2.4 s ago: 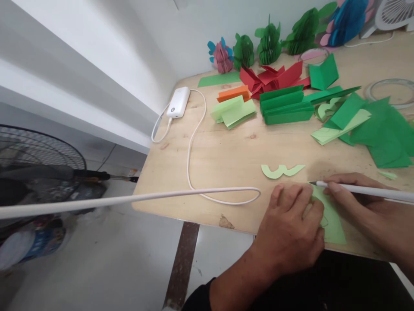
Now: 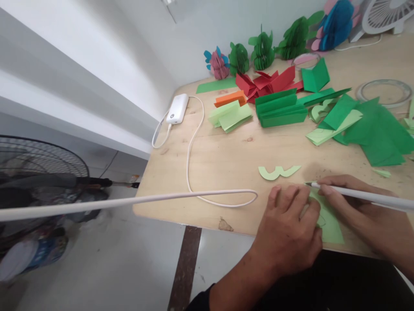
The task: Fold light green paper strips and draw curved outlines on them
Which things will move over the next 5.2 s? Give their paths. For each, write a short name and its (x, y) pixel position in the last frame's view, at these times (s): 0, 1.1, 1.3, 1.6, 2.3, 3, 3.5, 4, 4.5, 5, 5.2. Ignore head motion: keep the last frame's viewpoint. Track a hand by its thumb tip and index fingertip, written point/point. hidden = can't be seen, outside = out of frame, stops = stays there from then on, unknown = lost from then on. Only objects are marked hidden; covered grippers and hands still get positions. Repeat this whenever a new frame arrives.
white pen: (361, 194) (379, 210) (382, 213) (389, 219) (396, 229) (401, 238) (402, 232) (404, 229) (406, 235) (412, 247) (413, 250)
left hand: (319, 228)/(317, 203) (319, 228)/(319, 206) (318, 228)/(320, 206) (318, 227)/(319, 206) (318, 227)/(319, 206) (318, 227)/(320, 206) (317, 227)/(319, 213) stops
right hand: (323, 190)/(319, 186) (334, 200)/(331, 195) (337, 204)/(335, 198) (342, 209)/(339, 203) (348, 216)/(343, 208) (346, 222)/(342, 214) (348, 221)/(342, 214) (345, 215)/(340, 214) (353, 223)/(346, 217) (360, 229)/(353, 221) (361, 233)/(353, 223)

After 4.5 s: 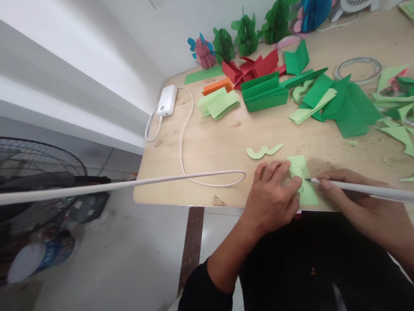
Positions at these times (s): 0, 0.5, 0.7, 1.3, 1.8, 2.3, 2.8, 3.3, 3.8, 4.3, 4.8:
white pen: (361, 187) (365, 196) (366, 198) (369, 206) (370, 210) (370, 214) (360, 229) (356, 219) (350, 223) stops
right hand: (321, 184)/(320, 182) (326, 187)/(325, 185) (326, 190)/(325, 187) (329, 194)/(328, 191) (329, 198)/(329, 194) (333, 201)/(322, 188) (323, 205)/(312, 192) (331, 211)/(319, 204) (321, 212)/(314, 210) stops

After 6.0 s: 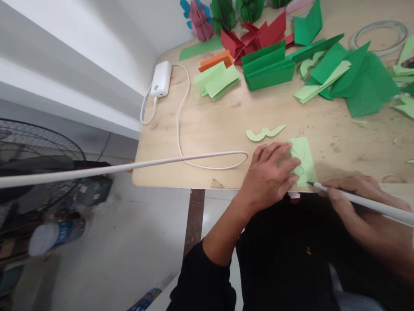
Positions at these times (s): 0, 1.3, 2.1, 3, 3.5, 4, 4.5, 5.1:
white pen: (362, 201) (371, 194) (371, 188) (361, 210) (358, 216) (352, 212) (347, 209) (342, 204)
left hand: (295, 176)/(297, 164) (296, 176)/(297, 165) (297, 176)/(298, 165) (298, 176)/(297, 161) (299, 176)/(296, 162) (294, 181)/(293, 161) (292, 188)/(296, 166) (287, 190)/(292, 165)
right hand: (331, 190)/(325, 187) (337, 182)/(331, 180) (336, 174)/(331, 174) (323, 188)/(316, 173) (323, 189)/(316, 173) (322, 188)/(319, 173) (322, 190)/(322, 174) (322, 192)/(319, 173)

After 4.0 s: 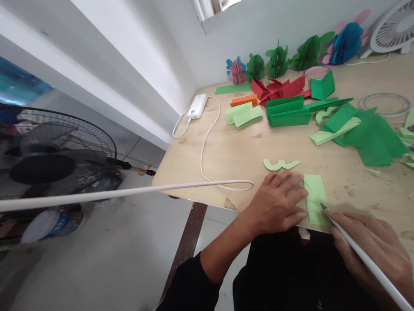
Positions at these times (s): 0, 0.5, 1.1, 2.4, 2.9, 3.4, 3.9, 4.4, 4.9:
white pen: (366, 258) (362, 255) (356, 249) (356, 248) (356, 217) (348, 200) (347, 201) (348, 205) (351, 210)
left hand: (306, 216)/(305, 195) (304, 222)/(308, 201) (299, 223)/(304, 199) (298, 222)/(303, 197) stops
right hand: (335, 229)/(332, 211) (335, 230)/(334, 212) (335, 233)/(331, 211) (335, 232)/(330, 211) (335, 215)/(325, 195) (319, 192)/(315, 187) (317, 193)/(314, 186) (318, 196)/(315, 188) (321, 199)/(316, 190)

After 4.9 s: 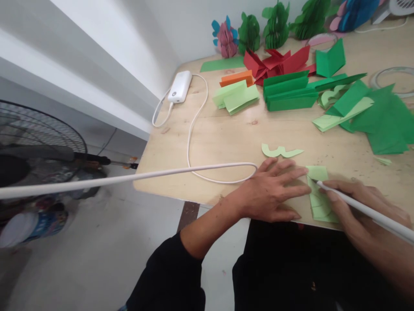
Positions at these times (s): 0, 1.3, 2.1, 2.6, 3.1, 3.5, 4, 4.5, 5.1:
white pen: (364, 208) (370, 220) (366, 207) (365, 206) (364, 206) (365, 207) (368, 205) (369, 205) (379, 220)
right hand: (329, 196)/(323, 185) (335, 205)/(326, 191) (333, 198)/(324, 191) (332, 199)/(321, 192) (331, 198)/(322, 191) (333, 198)/(323, 192) (337, 196)/(327, 190) (337, 194)/(327, 189) (350, 211)/(339, 195)

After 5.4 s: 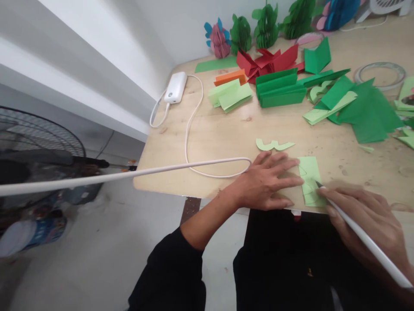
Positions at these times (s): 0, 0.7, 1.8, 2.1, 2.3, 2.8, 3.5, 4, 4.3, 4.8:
white pen: (363, 235) (361, 236) (350, 221) (349, 223) (349, 223) (349, 194) (345, 198) (346, 200) (346, 200) (350, 206)
left hand: (292, 204)/(301, 183) (294, 222)/(305, 198) (284, 216)/(302, 198) stops
right hand: (329, 208)/(321, 191) (329, 207)/(322, 192) (325, 208)/(316, 191) (323, 207)/(316, 189) (323, 208)/(315, 190) (336, 191)/(326, 184) (324, 193)/(315, 187) (323, 195)/(314, 187) (324, 196)/(315, 188) (329, 199)/(322, 193)

